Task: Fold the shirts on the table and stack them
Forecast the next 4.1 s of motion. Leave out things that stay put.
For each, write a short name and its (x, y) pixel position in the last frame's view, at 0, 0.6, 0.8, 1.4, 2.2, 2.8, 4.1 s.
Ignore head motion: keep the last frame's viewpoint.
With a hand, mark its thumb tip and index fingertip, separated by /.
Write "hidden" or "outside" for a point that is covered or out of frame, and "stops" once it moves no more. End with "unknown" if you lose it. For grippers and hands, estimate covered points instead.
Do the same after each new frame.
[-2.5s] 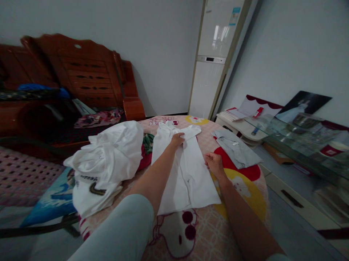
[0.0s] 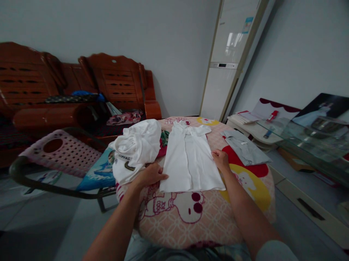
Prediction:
left hand: (166, 177)/(159, 181) (170, 139)/(167, 139) (169, 138)/(168, 139) (176, 148)/(179, 145) (198, 169)/(202, 166) (197, 169)/(201, 172) (189, 182)/(193, 177)
right hand: (212, 153)/(210, 155) (213, 153)/(211, 155) (212, 153)/(211, 155) (212, 154)/(210, 155) (212, 153)/(210, 155) (212, 154)/(210, 155) (202, 181)/(196, 172)

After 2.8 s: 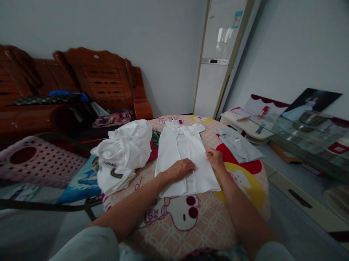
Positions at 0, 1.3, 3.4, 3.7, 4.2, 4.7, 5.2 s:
white shirt: (184, 155) (183, 158) (194, 154) (196, 165) (198, 169) stops
left hand: (192, 170)/(195, 173) (183, 186)/(187, 179) (182, 175)/(192, 177) (183, 144)/(185, 146) (171, 132)/(169, 133) (170, 131)/(170, 131) (166, 128)/(166, 132)
right hand: (206, 153)/(205, 155) (197, 183)/(190, 173) unknown

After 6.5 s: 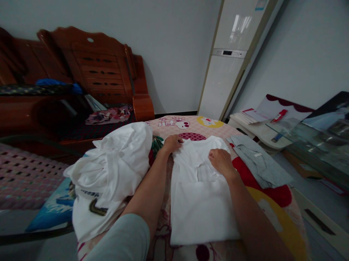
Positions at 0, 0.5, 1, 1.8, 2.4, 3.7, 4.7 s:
left hand: (180, 145)/(183, 144) (194, 146)/(199, 148) (168, 135)/(171, 130) (169, 138)/(174, 134) (172, 139)/(174, 136) (186, 147)/(189, 145) (188, 148)/(190, 146)
right hand: (210, 157)/(209, 157) (198, 156)/(201, 143) (205, 150)/(203, 153) (202, 151)/(202, 151) (205, 150)/(204, 146) (196, 159)/(198, 159) (205, 170)/(202, 169)

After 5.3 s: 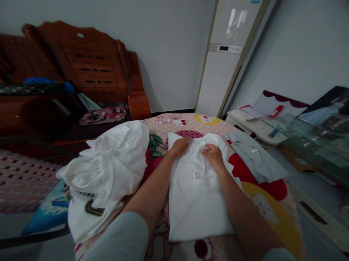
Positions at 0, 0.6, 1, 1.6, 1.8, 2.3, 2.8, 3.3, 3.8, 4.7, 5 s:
left hand: (187, 144)/(193, 141) (187, 143)/(192, 139) (189, 148)/(193, 142) (193, 152)/(196, 145) (194, 153)/(196, 145) (194, 150)/(199, 147) (193, 148)/(198, 145) (190, 146)/(197, 144) (191, 147)/(197, 147) (191, 148)/(196, 151) (191, 149)/(196, 153)
right hand: (202, 151)/(203, 146) (204, 150)/(205, 148) (207, 153)/(205, 145) (211, 152)/(208, 145) (210, 148)/(207, 144) (209, 150)/(206, 150) (207, 151)/(209, 150) (208, 149)/(208, 149) stops

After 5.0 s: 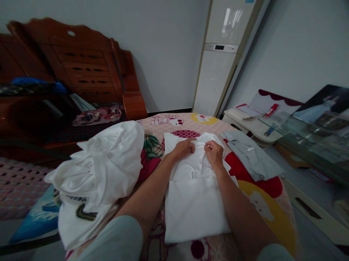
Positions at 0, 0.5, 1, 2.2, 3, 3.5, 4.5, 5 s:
left hand: (187, 149)/(193, 152) (184, 145)/(191, 148) (184, 146)/(192, 147) (184, 144)/(191, 145) stops
right hand: (205, 146)/(204, 147) (207, 147)/(205, 147) (206, 147)/(205, 147) (206, 147)/(205, 147) (206, 148)/(204, 148) (205, 148)/(204, 148) (206, 147)/(204, 147) (200, 150)/(196, 146)

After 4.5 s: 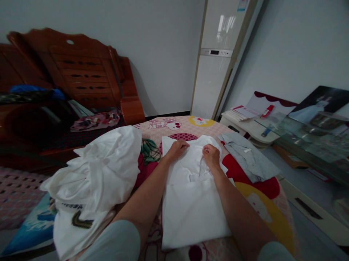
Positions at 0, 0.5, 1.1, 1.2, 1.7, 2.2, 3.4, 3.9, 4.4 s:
left hand: (185, 147)/(189, 147) (186, 150)/(191, 147) (187, 151)/(191, 147) (187, 151)/(191, 147) (188, 151)/(191, 146) (188, 151)/(191, 146) (194, 154)/(197, 148) (198, 161)/(200, 152) (190, 139)/(193, 145)
right hand: (204, 150)/(202, 150) (197, 153)/(194, 149) (192, 169)/(192, 171) (192, 174)/(191, 176) (196, 166)/(196, 169) (218, 156)/(219, 156) (219, 148)/(221, 150) (217, 150)/(219, 151) (208, 141)/(204, 136)

